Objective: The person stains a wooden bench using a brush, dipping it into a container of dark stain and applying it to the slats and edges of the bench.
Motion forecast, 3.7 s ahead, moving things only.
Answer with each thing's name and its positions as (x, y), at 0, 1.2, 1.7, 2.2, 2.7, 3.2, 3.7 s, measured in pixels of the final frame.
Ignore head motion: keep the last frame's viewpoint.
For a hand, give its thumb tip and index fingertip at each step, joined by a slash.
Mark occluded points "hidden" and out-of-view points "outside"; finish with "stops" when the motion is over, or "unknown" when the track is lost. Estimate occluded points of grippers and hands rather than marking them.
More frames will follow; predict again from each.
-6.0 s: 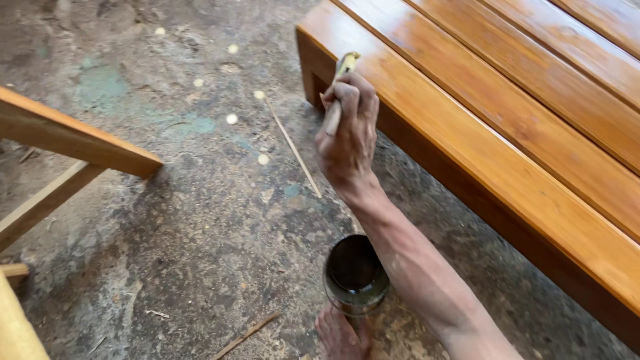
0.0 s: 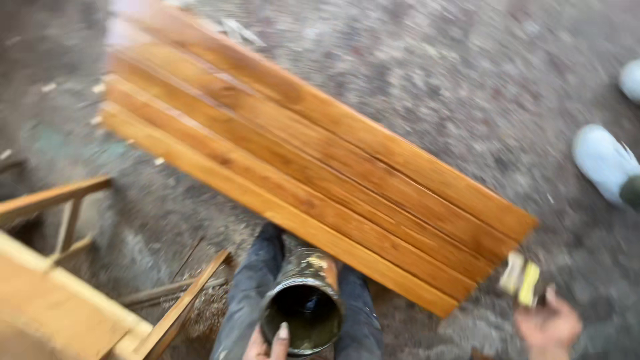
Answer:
yellow paintbrush with wooden handle: (527, 284) (230, 334) outside outside outside outside outside
right hand: (544, 286)/(538, 272) (250, 330)/(250, 314) outside outside outside outside outside

